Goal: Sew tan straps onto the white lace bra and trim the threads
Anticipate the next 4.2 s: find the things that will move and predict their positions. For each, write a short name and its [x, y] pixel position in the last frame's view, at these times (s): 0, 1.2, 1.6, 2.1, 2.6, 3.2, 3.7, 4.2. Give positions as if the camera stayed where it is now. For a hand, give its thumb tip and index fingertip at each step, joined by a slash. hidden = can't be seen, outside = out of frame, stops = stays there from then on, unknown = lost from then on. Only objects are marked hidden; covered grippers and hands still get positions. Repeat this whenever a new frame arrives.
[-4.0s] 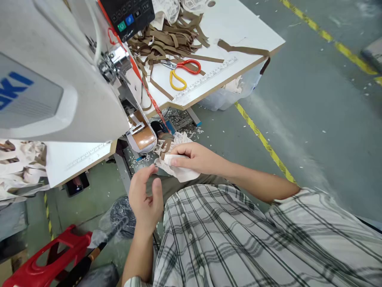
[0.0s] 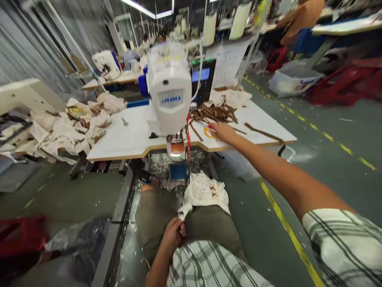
white lace bra with tan straps: [203, 194] [191, 186] [193, 187] [199, 187] stops
red and yellow scissors: [208, 128] [188, 202] [191, 202] [194, 203] [195, 204] [196, 206] [194, 206] [197, 206]
left hand: [185, 210]/[188, 214] [176, 202]/[178, 202] [177, 202]/[179, 203] [179, 203]/[181, 205] [180, 204]/[182, 206] [179, 206]/[179, 210] stops
right hand: [211, 133]/[212, 128] [197, 227]/[189, 200] [197, 223]/[190, 200] [193, 217]/[189, 200] [193, 217]/[189, 200] [193, 220]/[189, 203] [191, 219]/[188, 202] [198, 218]/[194, 203]

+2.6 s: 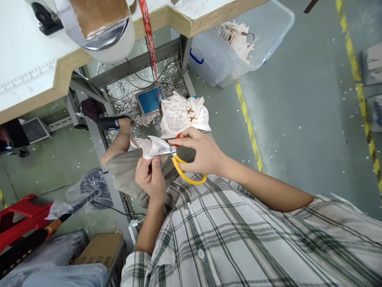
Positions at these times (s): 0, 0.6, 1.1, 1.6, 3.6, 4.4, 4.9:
white lace bra with tan straps: [180, 118] [184, 119] [183, 119] [179, 119] [162, 130] [168, 128] [169, 126]
red and yellow scissors: [178, 152] [179, 154] [176, 154] [181, 152] outside stops
black thread snips on a red cord: [161, 104] [161, 104] [161, 104] [161, 104] [234, 96] [159, 152] [158, 152]
left hand: [156, 157]/[160, 156] [155, 160]/[157, 162] [157, 158]/[157, 161] [154, 157]/[155, 161] [128, 158]/[132, 154] [132, 159]/[133, 154] [134, 158]/[136, 154]
right hand: [177, 162]/[167, 143] [178, 165]/[168, 146] [175, 165]/[167, 146] [183, 159]/[175, 142] [217, 89]/[209, 94] [151, 160]/[147, 158] [151, 159]/[150, 158]

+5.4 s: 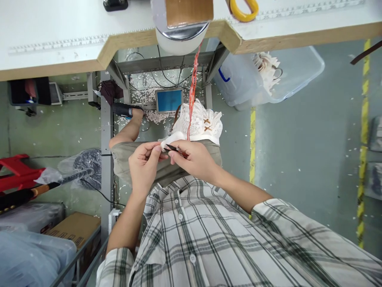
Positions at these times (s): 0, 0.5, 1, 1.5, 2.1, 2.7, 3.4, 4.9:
white lace bra with tan straps: [195, 125] [193, 124] [192, 123] [187, 128] [188, 124] [188, 128] [186, 126] [189, 129]
black thread snips on a red cord: [174, 148] [172, 146] [183, 135] [208, 114] [171, 149] [184, 145] [186, 149] [178, 153]
left hand: [158, 144]/[159, 143] [159, 148]/[160, 143] [154, 144]/[157, 142] [157, 144]/[159, 144] [159, 147]/[162, 145] [167, 148]/[169, 148] [162, 149]/[165, 148] [162, 151]/[163, 150]
right hand: [173, 152]/[171, 155] [168, 147]/[170, 150] [175, 142]/[182, 144] [208, 121]/[207, 118] [170, 148]/[169, 149] [177, 151]/[181, 154] [176, 155]/[170, 143] [178, 156]/[178, 158]

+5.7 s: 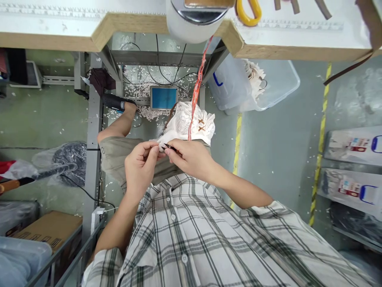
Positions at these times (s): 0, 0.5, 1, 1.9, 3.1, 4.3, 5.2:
white lace bra with tan straps: [190, 125] [181, 128] [187, 125] [181, 127] [188, 123] stops
black thread snips on a red cord: [169, 147] [191, 123] [168, 148] [230, 107] [182, 143] [178, 152] [168, 158]
left hand: [158, 147]/[159, 145] [164, 152]/[163, 153] [162, 151]/[164, 149] [145, 146]/[146, 147] [155, 152]/[155, 148] [158, 159]/[158, 154] [159, 158]/[160, 154]
right hand: [168, 150]/[170, 156] [183, 131]/[181, 135] [166, 148]/[169, 152] [224, 115]/[222, 111] [170, 148]/[167, 136] [177, 154]/[173, 155] [169, 152]/[169, 168]

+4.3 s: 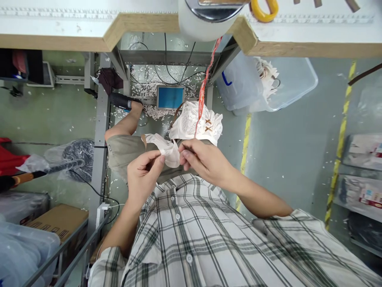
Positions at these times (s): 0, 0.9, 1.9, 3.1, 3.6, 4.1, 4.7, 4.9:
white lace bra with tan straps: [192, 126] [195, 125] [200, 125] [193, 124] [194, 124] [195, 124] [187, 120] [183, 125]
black thread snips on a red cord: [184, 151] [175, 157] [180, 156] [242, 133] [174, 155] [172, 154] [191, 133] [196, 124]
left hand: [164, 158]/[164, 153] [165, 157]/[166, 153] [168, 157]/[171, 156] [165, 156]/[166, 157] [168, 158]/[169, 158] [173, 154]/[171, 158] [162, 155]/[161, 160] [161, 156]/[161, 159]
right hand: [183, 153]/[179, 154] [175, 151]/[175, 167] [177, 149]/[176, 166] [234, 132]/[220, 144] [175, 155]/[175, 154] [175, 155]/[177, 153] [188, 137]/[185, 133] [195, 130]/[190, 119]

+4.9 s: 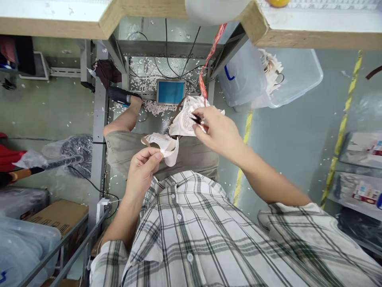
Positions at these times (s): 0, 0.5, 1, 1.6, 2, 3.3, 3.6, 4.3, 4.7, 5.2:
white lace bra with tan straps: [185, 121] [202, 114] [216, 123] hidden outside outside outside outside outside outside
black thread snips on a red cord: [198, 120] [220, 82] hidden hidden hidden hidden hidden hidden hidden hidden
left hand: [162, 154]/[162, 156] [163, 140]/[164, 147] [166, 145]/[196, 124] unknown
right hand: [197, 126]/[192, 115] [173, 141]/[170, 142] [244, 120]/[217, 135] unknown

